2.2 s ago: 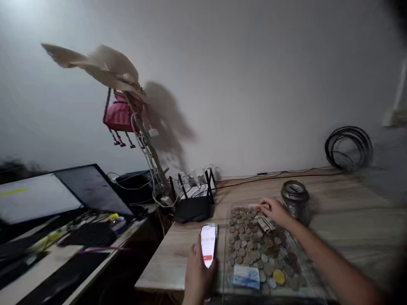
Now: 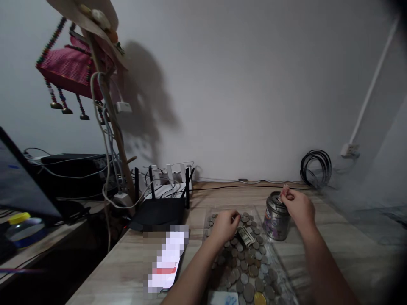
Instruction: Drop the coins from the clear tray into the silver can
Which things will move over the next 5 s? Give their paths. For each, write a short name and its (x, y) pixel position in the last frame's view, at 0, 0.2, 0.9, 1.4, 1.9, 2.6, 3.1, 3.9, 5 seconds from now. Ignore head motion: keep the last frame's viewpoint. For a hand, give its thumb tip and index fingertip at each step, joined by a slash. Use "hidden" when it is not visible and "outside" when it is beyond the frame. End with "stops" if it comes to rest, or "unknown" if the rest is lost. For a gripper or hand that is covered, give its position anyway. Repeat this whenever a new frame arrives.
folded dollar bill: (245, 236) (245, 236) (245, 236) (245, 236) (246, 234) (240, 215) (238, 214) (241, 213) (283, 196)
left hand: (239, 216)/(241, 220) (239, 217)/(241, 220) (238, 217)/(239, 220) (238, 218)/(239, 220) (240, 231)/(244, 224) (240, 216)/(238, 220) (240, 217)/(238, 210) (245, 217)/(243, 224) (245, 219)/(244, 225)
right hand: (281, 193)/(284, 197) (281, 193)/(284, 197) (280, 195)/(285, 199) (278, 196)/(276, 196) (282, 197)/(281, 201) (245, 218)/(242, 218) (245, 220)/(244, 220) (244, 215)/(240, 212) (282, 192)/(282, 192)

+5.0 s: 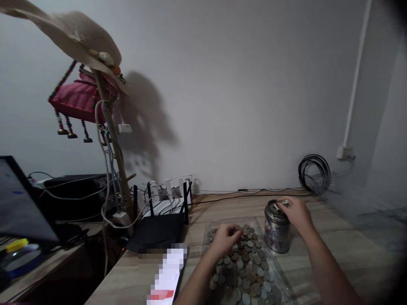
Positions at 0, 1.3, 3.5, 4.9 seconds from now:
left hand: (244, 232)/(243, 239) (236, 229)/(239, 234) (235, 229)/(237, 234) (241, 229)/(241, 239)
right hand: (279, 201)/(279, 201) (281, 203)/(281, 207) outside (246, 232)/(241, 234)

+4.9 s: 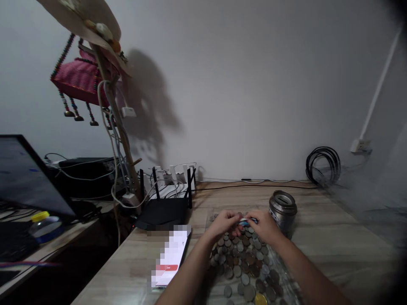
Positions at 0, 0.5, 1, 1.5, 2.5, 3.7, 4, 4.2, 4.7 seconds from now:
folded blue banknote: (247, 221) (248, 215) (249, 215) (288, 194) (289, 191) (288, 192) (284, 192) (283, 194) hidden
left hand: (244, 217)/(243, 226) (247, 220)/(244, 223) (249, 222)/(250, 235) (249, 228)/(249, 231) (254, 205)/(256, 204) (229, 206)/(231, 212) (230, 212)/(231, 217) (229, 212)/(231, 216) (234, 229)/(234, 222)
right hand: (248, 220)/(243, 222) (247, 218)/(246, 214) (246, 218)/(248, 219) (288, 194)/(288, 194) (287, 192)/(287, 188) (285, 195)/(288, 197) (282, 195)/(283, 190) (287, 192)/(286, 189) (280, 196)/(275, 193)

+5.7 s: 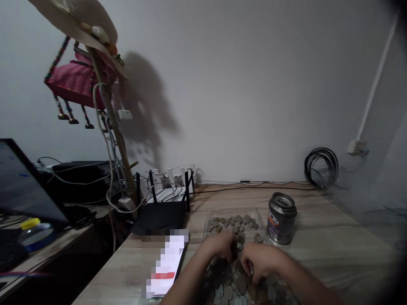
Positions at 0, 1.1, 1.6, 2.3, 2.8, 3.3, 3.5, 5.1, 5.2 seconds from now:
handful of coins: (233, 256) (229, 233) (227, 227) (228, 231) (230, 233) (230, 231) (229, 231) stops
left hand: (231, 262)/(235, 256) (236, 226)/(238, 227) (233, 216)/(236, 221) (235, 214)/(236, 228) (238, 226)/(240, 232) (236, 228)/(239, 226) (234, 227)/(239, 226) (235, 220)/(236, 225) (234, 218)/(236, 224)
right hand: (255, 284)/(250, 278) (253, 208)/(252, 210) (283, 197)/(285, 200) (235, 230)/(234, 228) (243, 221)/(245, 222) (282, 197)/(285, 201) stops

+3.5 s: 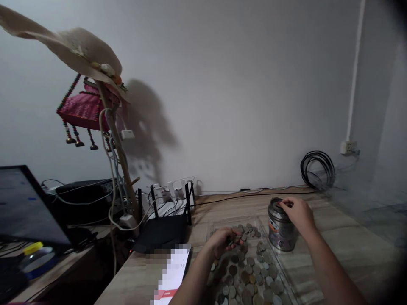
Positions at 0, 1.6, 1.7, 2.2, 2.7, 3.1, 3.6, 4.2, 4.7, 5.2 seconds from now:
left hand: (235, 237)/(240, 234) (236, 229)/(237, 234) (234, 227)/(237, 233) (232, 219)/(243, 237) (232, 219)/(244, 238) (232, 219)/(242, 235) (234, 223)/(241, 238) (238, 237)/(245, 242) (239, 240)/(244, 237) (241, 239)/(244, 232)
right hand: (280, 202)/(282, 205) (282, 203)/(282, 204) (282, 203)/(282, 203) (235, 246)/(232, 244) (275, 201)/(274, 201) (282, 201)/(281, 200) (233, 257)/(229, 255) (249, 224)/(243, 225) (282, 204)/(281, 204) (244, 233)/(240, 230)

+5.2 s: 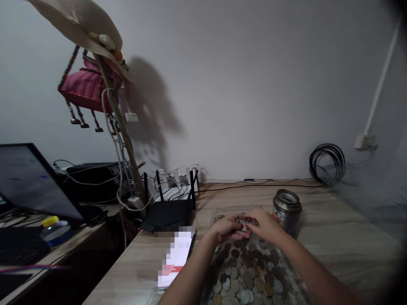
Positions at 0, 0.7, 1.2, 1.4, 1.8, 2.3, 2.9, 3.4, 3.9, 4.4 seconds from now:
left hand: (245, 227)/(248, 220) (244, 221)/(248, 222) (239, 212)/(247, 220) (241, 217)/(246, 223) (240, 222)/(248, 224) (237, 213)/(246, 220) (235, 209)/(247, 218) stops
right hand: (249, 222)/(245, 218) (290, 195)/(290, 196) (244, 230)/(239, 228) (243, 228)/(241, 230) (284, 192)/(282, 191) (284, 193)/(282, 190) (243, 229)/(239, 233) (293, 195)/(292, 197) (252, 215)/(250, 216) (281, 195)/(280, 195)

